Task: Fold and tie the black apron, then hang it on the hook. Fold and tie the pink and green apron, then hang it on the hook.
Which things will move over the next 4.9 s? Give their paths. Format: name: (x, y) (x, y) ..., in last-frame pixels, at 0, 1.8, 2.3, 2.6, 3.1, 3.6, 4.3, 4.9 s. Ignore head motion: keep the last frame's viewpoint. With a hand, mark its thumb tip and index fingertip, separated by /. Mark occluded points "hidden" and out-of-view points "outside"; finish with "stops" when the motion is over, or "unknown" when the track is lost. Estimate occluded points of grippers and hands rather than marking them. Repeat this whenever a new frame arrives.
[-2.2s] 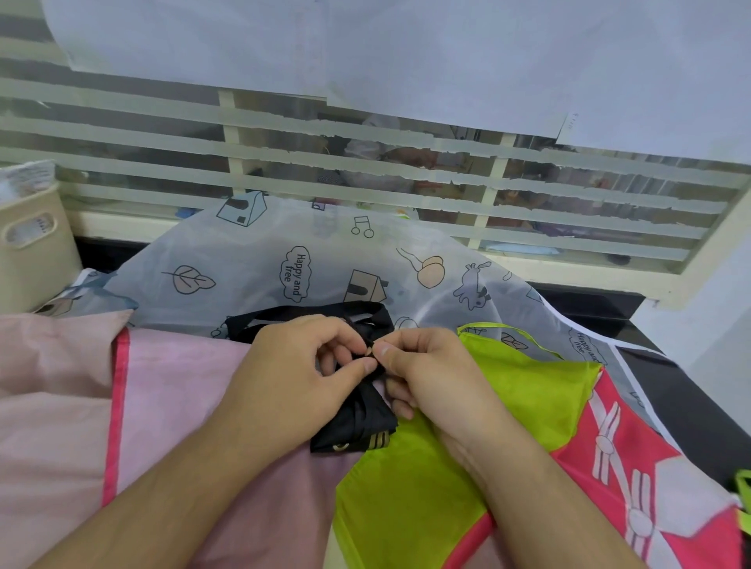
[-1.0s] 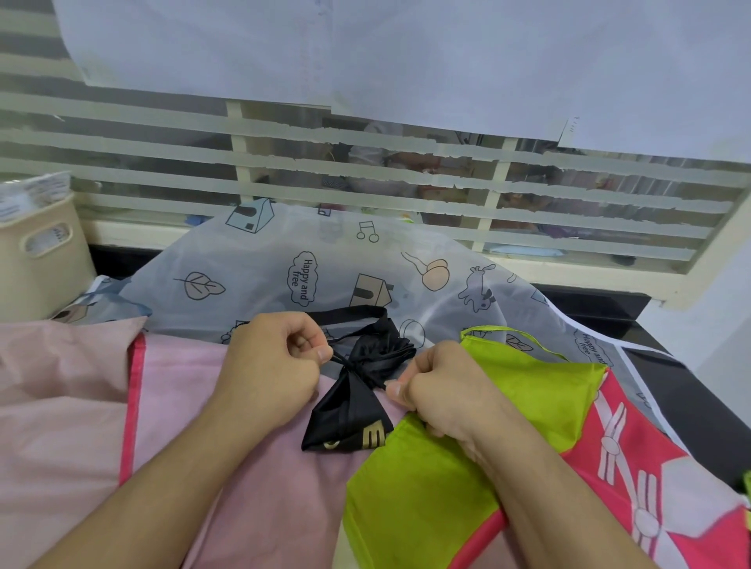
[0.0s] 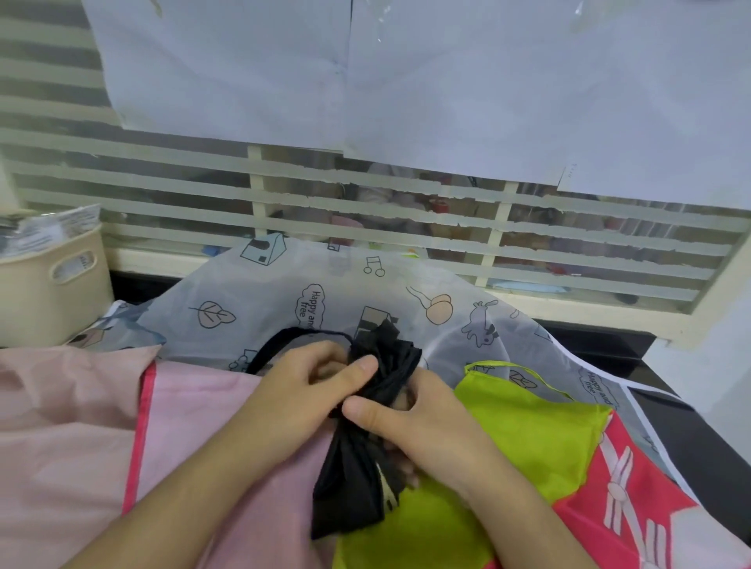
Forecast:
pink and green apron: (428, 522) hidden hidden hidden hidden hidden (452, 464) (449, 499)

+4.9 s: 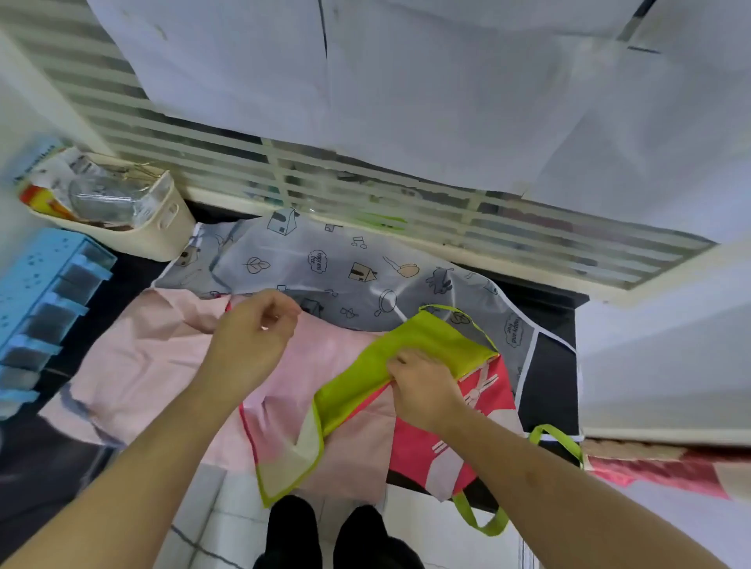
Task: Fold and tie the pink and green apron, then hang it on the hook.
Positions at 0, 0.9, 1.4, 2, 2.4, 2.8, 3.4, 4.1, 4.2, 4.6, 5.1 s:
pink and green apron: (364, 393) (323, 271) (232, 181) (225, 233) (270, 223) (316, 221) (269, 300) (47, 152) outside hidden hidden
pale pink apron: (135, 364) (135, 364) (135, 364) (135, 364) (135, 364) (135, 364) (208, 415) (22, 396) (16, 401) outside (283, 428)
left hand: (296, 315)/(301, 314) (211, 95)/(144, 95) outside (25, 93)/(11, 106) outside/(6, 7) (93, 46)/(72, 71) (161, 199)/(174, 203) outside outside unknown
right hand: (406, 395)/(400, 388) (441, 88)/(503, 70) (466, 98)/(558, 92) (579, 215)/(563, 197) outside/(730, 49) (356, 333)/(375, 295) (329, 412)/(334, 381) (197, 230)/(249, 160) (303, 245)/(298, 211) outside outside

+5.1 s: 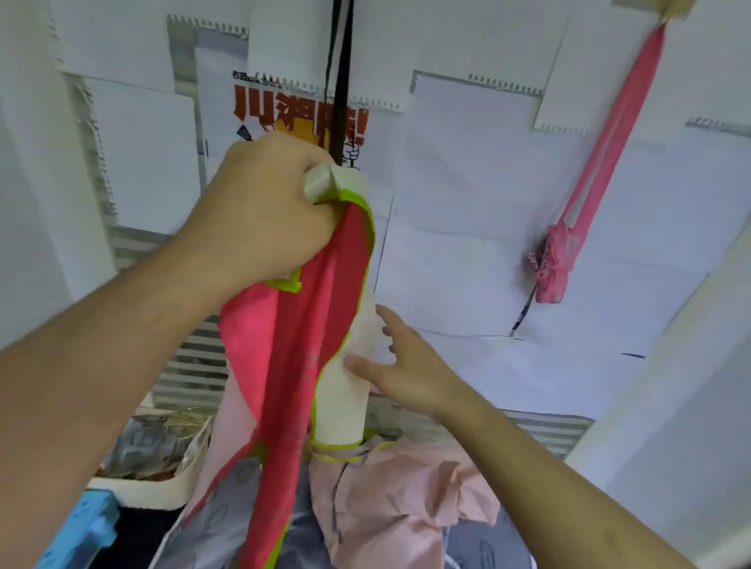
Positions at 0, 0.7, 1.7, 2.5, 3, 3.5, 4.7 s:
pink and green apron: (296, 364) (408, 333) (497, 457) (519, 421) (492, 422) (476, 426) (454, 425)
left hand: (330, 194)/(325, 215) (349, 158)/(341, 172) (549, 324)/(548, 317) (413, 292)/(368, 328) (467, 276)/(453, 295) (393, 322)/(420, 313) (427, 253)/(434, 288)
right hand: (340, 368)/(379, 300) (642, 225)/(623, 218) (505, 254)/(496, 266) (614, 338)/(610, 348) (497, 349)/(495, 306) (556, 344)/(559, 357) (527, 382)/(549, 398)

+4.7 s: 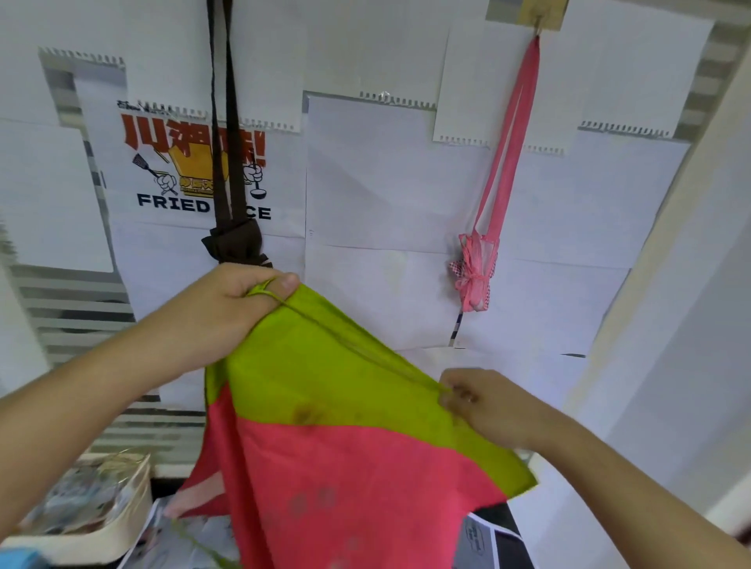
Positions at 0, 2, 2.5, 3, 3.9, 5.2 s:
pink and green apron: (346, 452) (386, 516) (357, 565) outside outside outside
left hand: (297, 276)/(312, 310) outside unknown

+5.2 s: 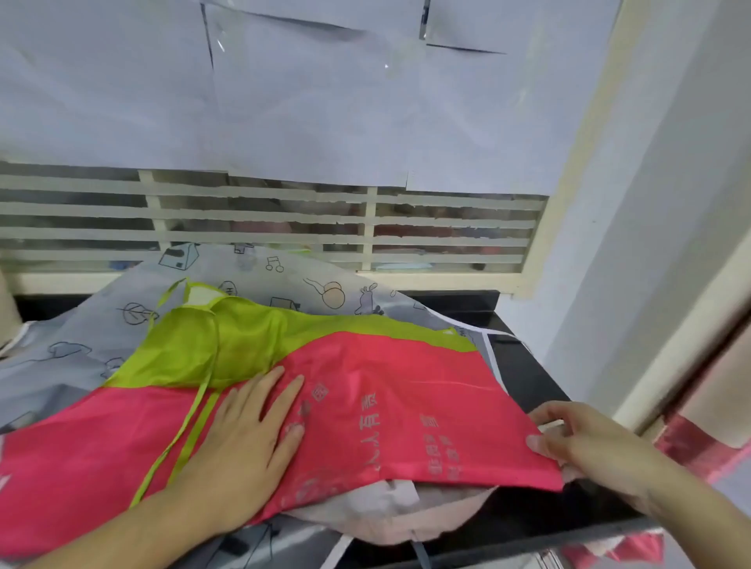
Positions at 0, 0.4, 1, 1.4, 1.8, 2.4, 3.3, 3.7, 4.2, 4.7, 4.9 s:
pink and green apron: (329, 411) (314, 423) (285, 417) (283, 413) (285, 420) (296, 428) (294, 427) (289, 412) (270, 419) (282, 412) (275, 420)
left hand: (297, 427)/(297, 381) (271, 456)/(273, 389) (222, 347)/(213, 298) (123, 299)/(130, 255) (223, 353)/(238, 328) (236, 440)/(245, 387) (300, 540)/(314, 446) (171, 476)/(213, 455) (91, 390)/(59, 410) (248, 390)/(257, 373) (304, 425)/(307, 378)
right hand: (529, 445)/(528, 447) (555, 433)/(551, 413) (373, 412)/(365, 368) (375, 408)/(366, 366) (369, 413)/(367, 373) (407, 420)/(397, 379) (407, 521)/(389, 435) (504, 464)/(469, 447) (552, 362)/(549, 366) (504, 347)/(509, 359) (500, 349)/(516, 337)

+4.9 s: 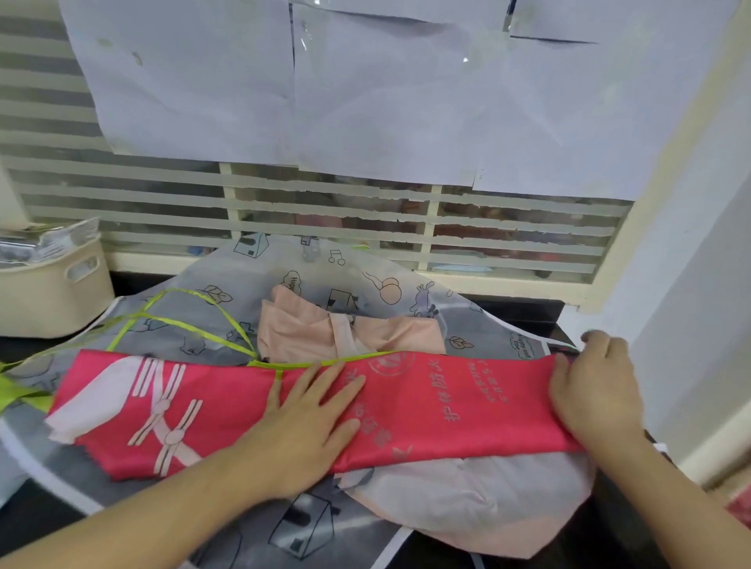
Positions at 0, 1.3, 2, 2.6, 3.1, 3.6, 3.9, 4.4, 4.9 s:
pink and green apron: (329, 411) (314, 411) (340, 408) (353, 414) (344, 412) (345, 411) (220, 393) (221, 413) (208, 418)
left hand: (358, 420)/(362, 374) (241, 318)/(255, 334) (340, 408)/(349, 369) (355, 437)/(356, 380) (357, 435)/(355, 377) (357, 446)/(345, 367) (165, 316)/(221, 349) (100, 410)/(103, 413) (234, 427)/(249, 378)
right hand: (568, 365)/(586, 353) (350, 417)/(339, 379) (362, 407)/(355, 368) (575, 421)/(614, 427) (556, 390)/(547, 393) (481, 351)/(487, 337) (257, 430)/(195, 349) (359, 473)/(335, 412) (257, 406)/(256, 370)

